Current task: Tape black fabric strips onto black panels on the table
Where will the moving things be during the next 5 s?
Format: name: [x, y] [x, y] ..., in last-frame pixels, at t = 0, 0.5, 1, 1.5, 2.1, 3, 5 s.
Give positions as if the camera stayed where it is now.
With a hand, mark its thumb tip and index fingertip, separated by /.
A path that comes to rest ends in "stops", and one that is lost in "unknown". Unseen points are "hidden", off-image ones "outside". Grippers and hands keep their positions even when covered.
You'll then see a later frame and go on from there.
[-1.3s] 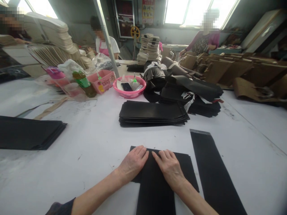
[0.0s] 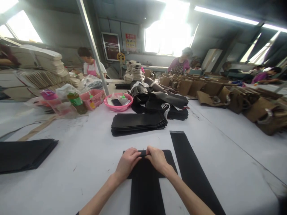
long black fabric strip: [146, 188] [146, 204] [138, 199] [143, 209] [149, 203] [147, 205] [156, 125]
left hand: [140, 157]/[141, 154] [142, 168]/[144, 171] [131, 173]/[132, 177] [138, 176]/[140, 178] [124, 162]/[125, 166] [147, 169]/[145, 175] [121, 143]/[124, 139]
right hand: [148, 156]/[148, 155] [156, 167]/[152, 170] [187, 169]/[182, 166] [148, 173]/[145, 178] [158, 169]/[155, 173] [162, 171]/[157, 174] unknown

